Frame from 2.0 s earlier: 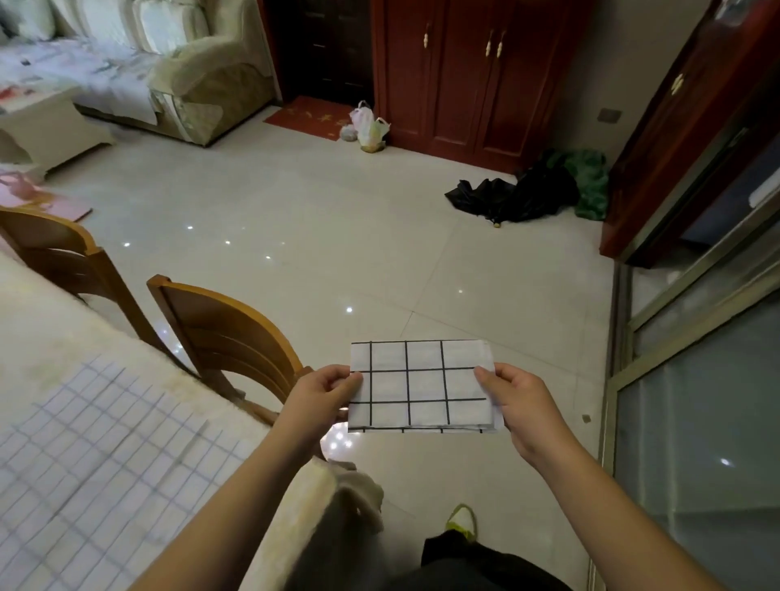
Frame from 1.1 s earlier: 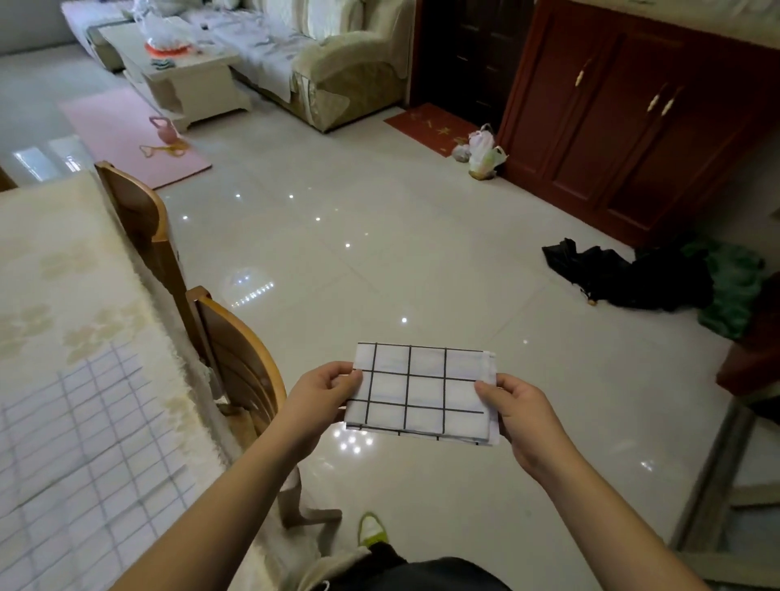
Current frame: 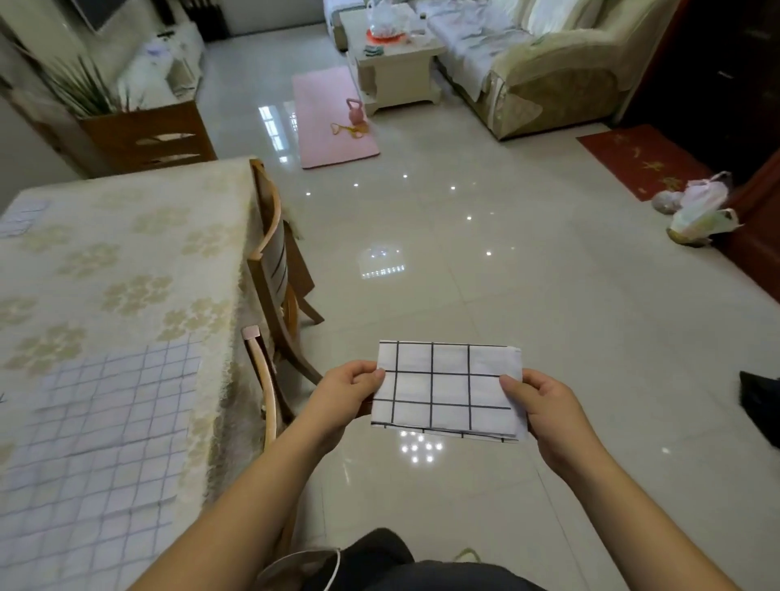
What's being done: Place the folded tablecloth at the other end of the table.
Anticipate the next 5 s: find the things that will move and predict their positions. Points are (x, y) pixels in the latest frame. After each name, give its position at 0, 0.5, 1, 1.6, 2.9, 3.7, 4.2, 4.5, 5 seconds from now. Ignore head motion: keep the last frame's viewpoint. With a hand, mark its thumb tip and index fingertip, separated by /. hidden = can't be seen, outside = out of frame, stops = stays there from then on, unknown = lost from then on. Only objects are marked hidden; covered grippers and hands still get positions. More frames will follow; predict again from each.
white cloth with black grid: (447, 390) (399, 299) (377, 241) (384, 176) (305, 107) (266, 83) (238, 74) (228, 71) (202, 62)
left hand: (383, 371)/(393, 374) (345, 289)/(355, 296) (330, 231)/(335, 237) (345, 177)/(344, 182) (277, 111)/(280, 117) (243, 90)/(246, 94) (215, 84)/(217, 85) (205, 77)/(207, 80) (181, 67)/(183, 70)
right hand: (503, 380)/(492, 378) (441, 282)/(433, 286) (413, 225)/(407, 231) (409, 157)/(407, 162) (322, 92)/(323, 96) (281, 72)/(284, 64) (249, 59)/(251, 60) (237, 56)/(237, 61) (211, 49)/(213, 55)

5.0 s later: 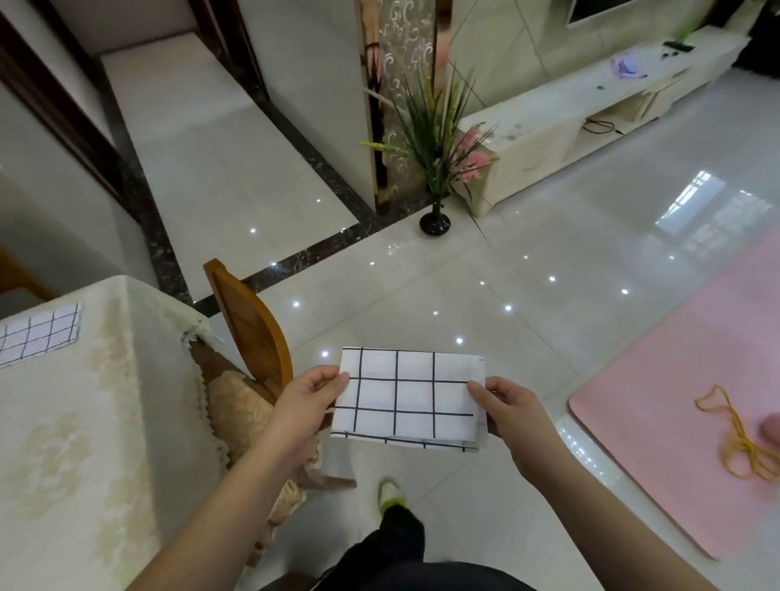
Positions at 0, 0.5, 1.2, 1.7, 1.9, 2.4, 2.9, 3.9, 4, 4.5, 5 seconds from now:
white cloth with black grid: (409, 397) (380, 287) (356, 208) (284, 192) (251, 181) (192, 169) (138, 150) outside outside outside (2, 285)
left hand: (346, 377)/(354, 375) (329, 285)/(330, 288) (313, 224)/(318, 231) (245, 213)/(253, 218) (214, 201)/(222, 205) (162, 194)/(169, 198) (115, 181)/(120, 180) outside outside outside (58, 302)/(63, 304)
right hand: (471, 384)/(464, 393) (427, 272)/(423, 278) (382, 191)/(382, 198) (305, 169)/(305, 175) (272, 160)/(271, 166) (208, 151)/(209, 156) (143, 135)/(149, 143) outside outside outside outside

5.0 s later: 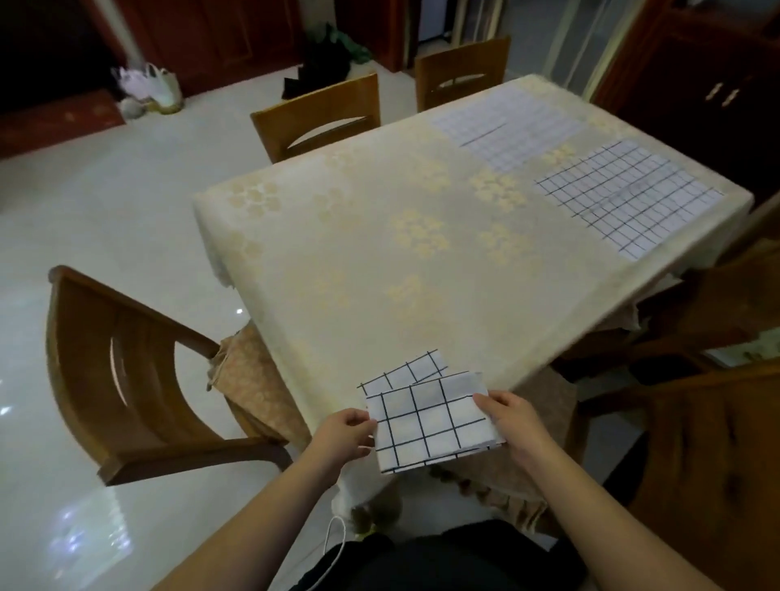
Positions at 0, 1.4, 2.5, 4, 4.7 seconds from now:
white cloth with black grid: (433, 420) (407, 399) (406, 389) (406, 389) hidden
left hand: (375, 421)/(374, 422) (404, 395)/(383, 372) (375, 359)/(352, 361) outside outside
right hand: (474, 397)/(472, 399) (409, 381)/(403, 373) (417, 349)/(411, 332) outside outside

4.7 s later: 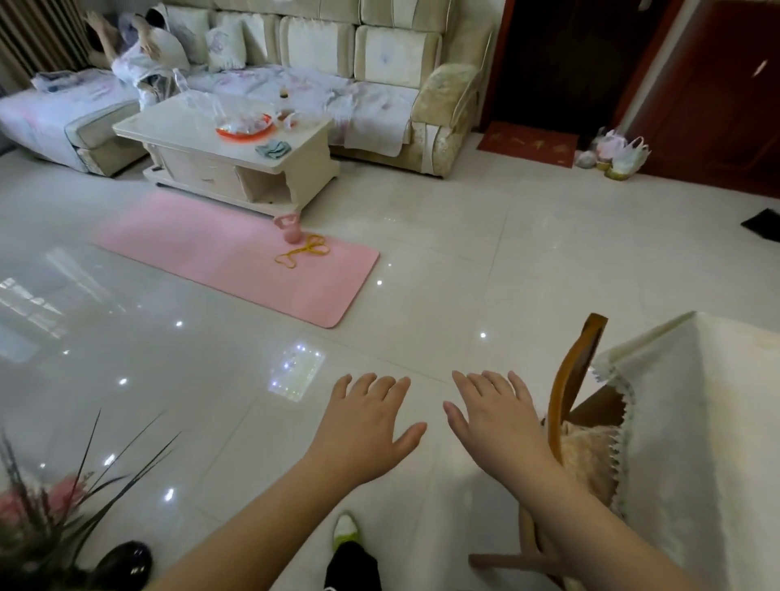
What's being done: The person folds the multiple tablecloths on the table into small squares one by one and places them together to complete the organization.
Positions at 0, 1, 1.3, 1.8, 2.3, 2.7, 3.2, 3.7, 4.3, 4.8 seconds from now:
left hand: (422, 418)/(407, 369) (497, 199)/(500, 190) (528, 169)/(532, 165) (559, 127)/(570, 125) (660, 136)/(670, 137) (750, 137)/(759, 139) outside outside outside outside
right hand: (445, 396)/(453, 364) (521, 204)/(532, 207) (545, 187)/(554, 198) (576, 145)/(586, 159) (669, 150)/(680, 168) (767, 136)/(775, 156) outside outside outside outside

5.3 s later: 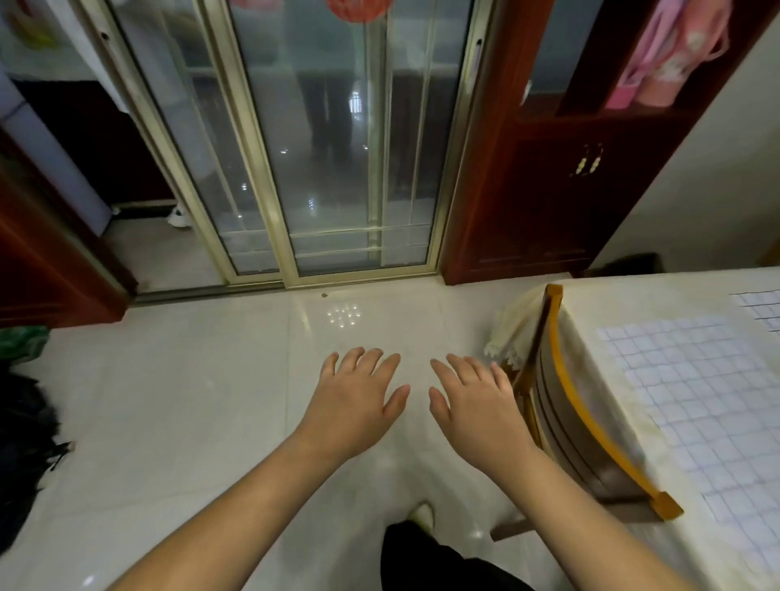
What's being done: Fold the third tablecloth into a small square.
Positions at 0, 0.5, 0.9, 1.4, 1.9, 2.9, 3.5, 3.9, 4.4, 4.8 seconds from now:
left hand: (407, 381)/(397, 348) (463, 251)/(457, 232) (452, 189)/(453, 188) (465, 157)/(471, 161) (543, 139)/(543, 144) (703, 112)/(730, 120) outside outside (706, 312)/(731, 335) (694, 303)/(711, 339)
right hand: (432, 385)/(432, 360) (483, 254)/(483, 238) (471, 203)/(474, 198) (478, 164)/(488, 176) (560, 148)/(574, 145) (695, 143)/(709, 157) outside outside (681, 316)/(687, 342) (657, 304)/(666, 326)

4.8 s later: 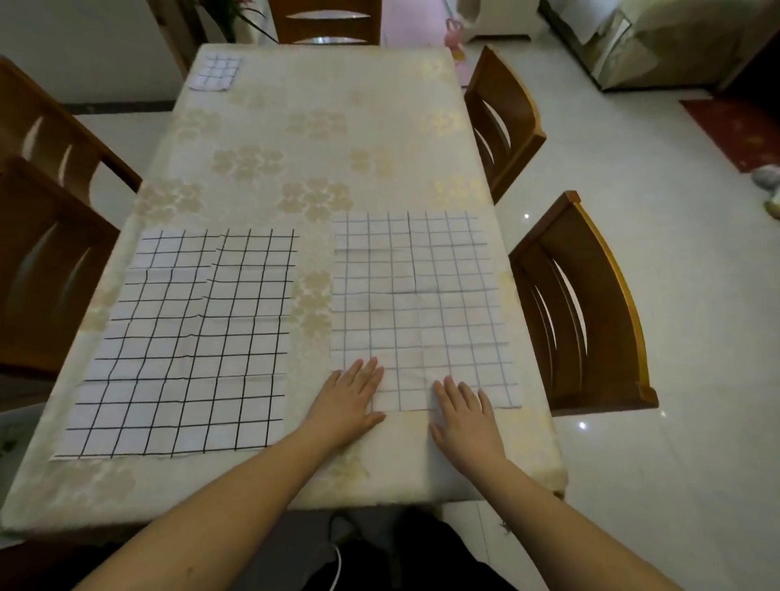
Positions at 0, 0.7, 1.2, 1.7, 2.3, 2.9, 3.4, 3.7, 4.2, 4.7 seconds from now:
white cloth with black grid: (418, 302) (393, 322) (387, 324) (399, 317) (391, 314) (391, 317) (391, 314) stops
left hand: (386, 407)/(378, 363) (334, 405)/(334, 406) (299, 360)/(292, 359) (305, 279)/(310, 280) (335, 251)/(338, 253) (368, 303)/(374, 296) (368, 326)/(368, 314) (352, 332)/(354, 306) (342, 341)/(348, 315) (331, 332)/(331, 332)
right hand: (432, 416)/(440, 376) (465, 422)/(457, 410) (477, 381)/(474, 370) (488, 312)/(480, 308) (457, 263)/(456, 267) (453, 273)/(460, 261) (386, 324)/(395, 301) (404, 328)/(417, 301) (394, 344)/(409, 315) (408, 336)/(422, 310)

